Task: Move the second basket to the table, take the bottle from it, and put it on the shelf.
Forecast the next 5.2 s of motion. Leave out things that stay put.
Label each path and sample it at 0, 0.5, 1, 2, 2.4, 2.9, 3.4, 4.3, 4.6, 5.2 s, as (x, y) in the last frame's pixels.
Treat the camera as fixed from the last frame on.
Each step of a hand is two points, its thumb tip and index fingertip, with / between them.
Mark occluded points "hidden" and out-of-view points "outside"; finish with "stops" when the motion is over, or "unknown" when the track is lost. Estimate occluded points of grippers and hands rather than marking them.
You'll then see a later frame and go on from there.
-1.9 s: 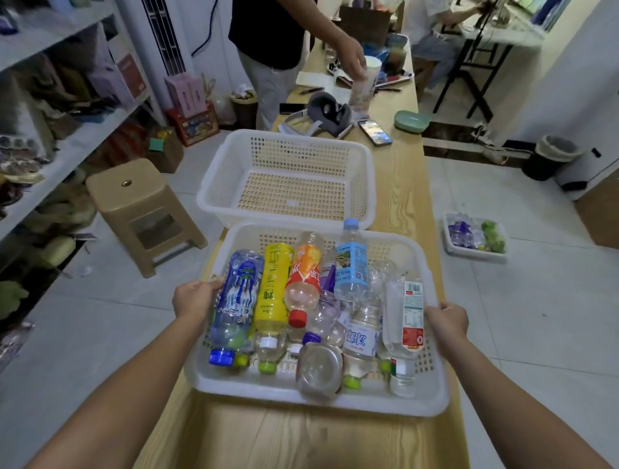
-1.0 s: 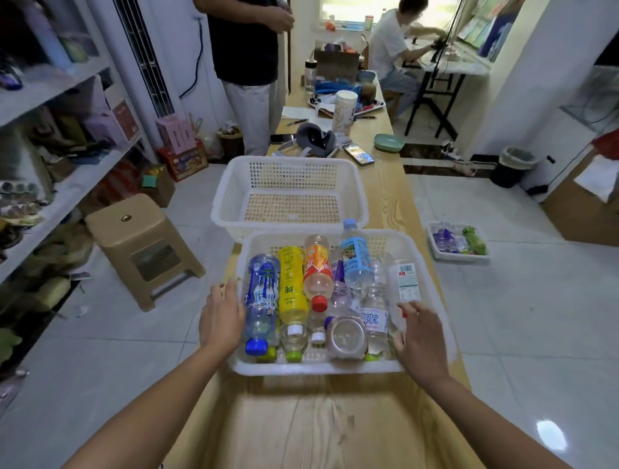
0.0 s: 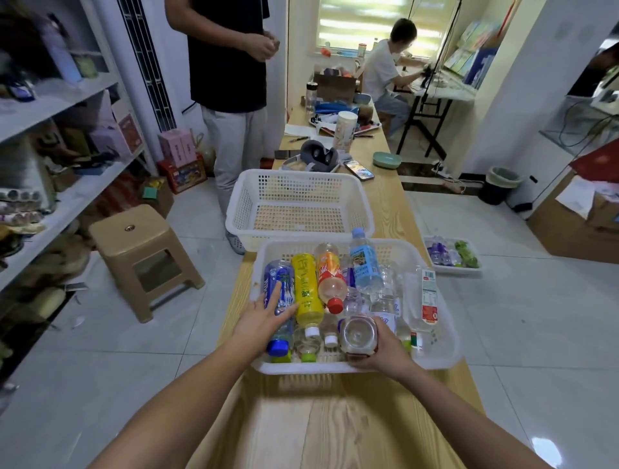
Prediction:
blue sports drink bottle with blue cap: (280, 305) (290, 286) (271, 287) (286, 286) (327, 278) (540, 464) hidden hidden hidden hidden
tea bottle with gold and red label: (358, 335) (396, 302) (383, 321) (380, 314) (423, 327) outside hidden hidden hidden hidden
left hand: (264, 334)/(296, 298) (306, 296)/(292, 267) (275, 258)/(265, 266) (302, 305)/(278, 289) (341, 293)/(327, 278) outside/(523, 446) unknown
right hand: (347, 366)/(357, 321) (384, 292)/(398, 285) (366, 349)/(361, 313) (371, 333)/(381, 310) (400, 339)/(411, 316) outside unknown

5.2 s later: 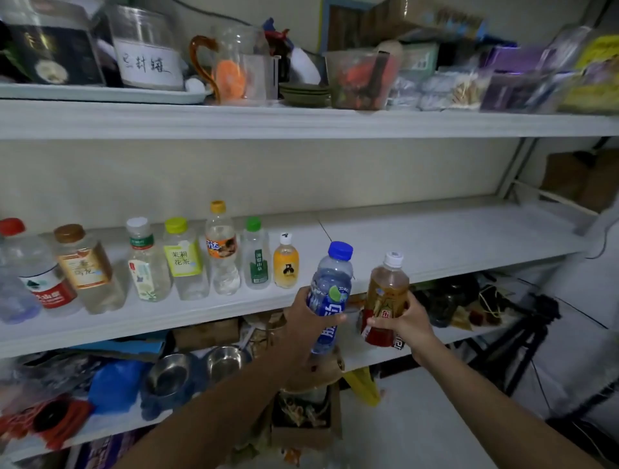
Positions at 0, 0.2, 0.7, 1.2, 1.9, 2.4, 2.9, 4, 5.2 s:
blue sports drink bottle with blue cap: (330, 298) (327, 266) (338, 234) (340, 229) stops
tea bottle with gold and red label: (385, 301) (382, 273) (364, 245) (360, 242) (351, 232) stops
left hand: (344, 318)/(323, 295) (346, 286)/(322, 275) (349, 261)/(328, 251) (342, 269)/(322, 255) (340, 258)/(314, 253) (318, 332)/(295, 293) unknown
right hand: (368, 324)/(384, 296) (363, 294)/(382, 273) (350, 269)/(363, 252) (354, 275)/(358, 253) (346, 261)/(349, 245) (343, 333)/(335, 293) outside unknown

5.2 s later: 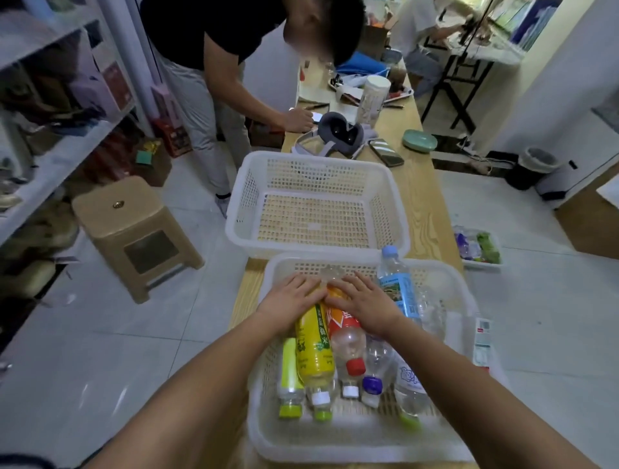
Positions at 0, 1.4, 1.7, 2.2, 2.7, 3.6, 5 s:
yellow bottle with white cap: (314, 346) (376, 383) outside outside hidden hidden hidden
orange-label bottle with red cap: (344, 324) outside outside hidden hidden hidden hidden
left hand: (297, 320)/(325, 282) (351, 451)/(349, 404) outside outside unknown
right hand: (362, 333)/(326, 299) outside outside unknown

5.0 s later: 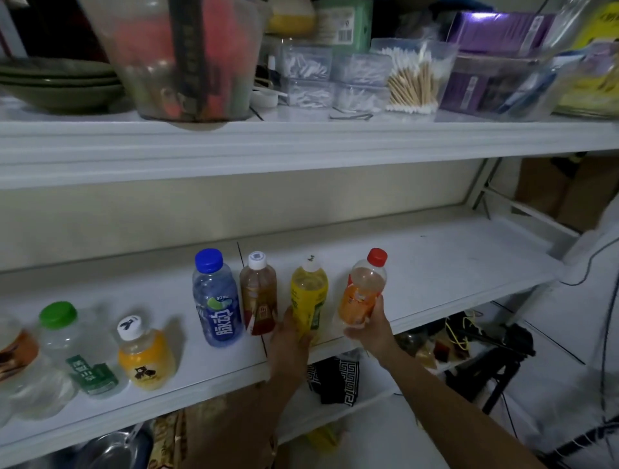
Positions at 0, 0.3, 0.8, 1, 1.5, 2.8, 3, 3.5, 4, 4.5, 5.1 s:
yellow bottle with white cap: (309, 298) (318, 296) (327, 296) (327, 292) (326, 277) (306, 328) hidden hidden hidden hidden hidden
orange-label bottle with red cap: (361, 291) (368, 288) (365, 288) (362, 284) (356, 275) (350, 328) hidden hidden hidden hidden hidden
left hand: (312, 330)/(293, 307) (311, 331)/(295, 311) (316, 329)/(296, 307) (314, 328)/(298, 306) (313, 314)/(298, 298) outside unknown
right hand: (357, 293)/(350, 305) (343, 335)/(356, 307) (338, 334)/(351, 307) (331, 326)/(355, 300) (327, 312)/(342, 295) outside unknown

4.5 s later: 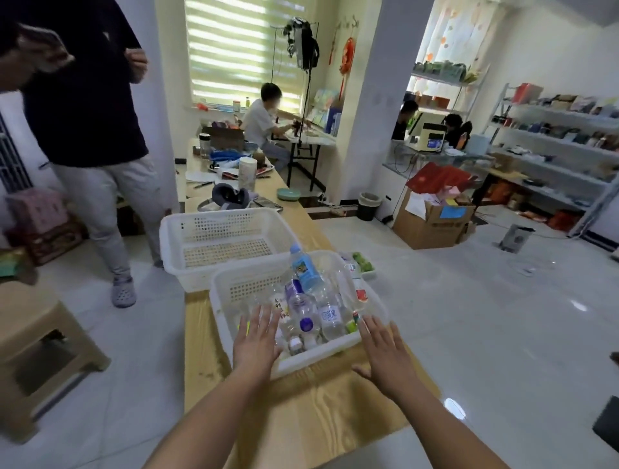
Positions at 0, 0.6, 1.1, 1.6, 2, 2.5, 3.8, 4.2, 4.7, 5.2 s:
purple-label water bottle with purple cap: (300, 305) (300, 305) (300, 305) (300, 305) (306, 300) (282, 286) (274, 309) (327, 326) outside outside
water bottle with light blue label and cap: (307, 271) (307, 271) (304, 269) (311, 260) (311, 258) (309, 261) (331, 299) (389, 338) outside hidden
left hand: (282, 336)/(275, 302) (275, 296)/(278, 267) (263, 310)/(267, 279) (287, 312)/(308, 300) (297, 304)/(314, 292) (282, 269)/(276, 270) (279, 309)/(280, 311) (330, 335)/(335, 334) outside outside
right hand: (351, 393)/(363, 335) (317, 277)/(327, 269) (298, 282)/(310, 275) (308, 273)/(308, 266) (308, 271)/(306, 265) (306, 276)/(306, 269) (315, 316)/(328, 303) (367, 352)/(381, 339) outside unknown

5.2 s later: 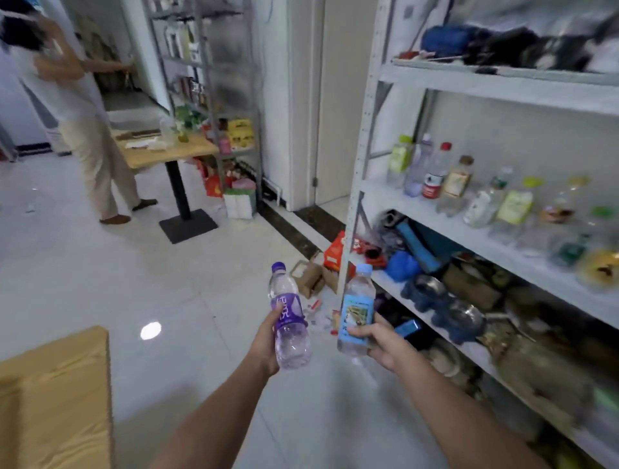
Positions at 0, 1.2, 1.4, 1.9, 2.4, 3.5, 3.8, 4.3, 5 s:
purple-label water bottle with purple cap: (288, 316) outside outside outside outside outside outside outside hidden
water bottle with light blue label and cap: (357, 310) outside outside outside outside outside outside outside hidden
left hand: (287, 305)/(300, 315) outside outside outside outside outside outside outside outside/(153, 434)
right hand: (342, 335)/(347, 316) outside outside outside outside outside outside outside outside/(276, 362)

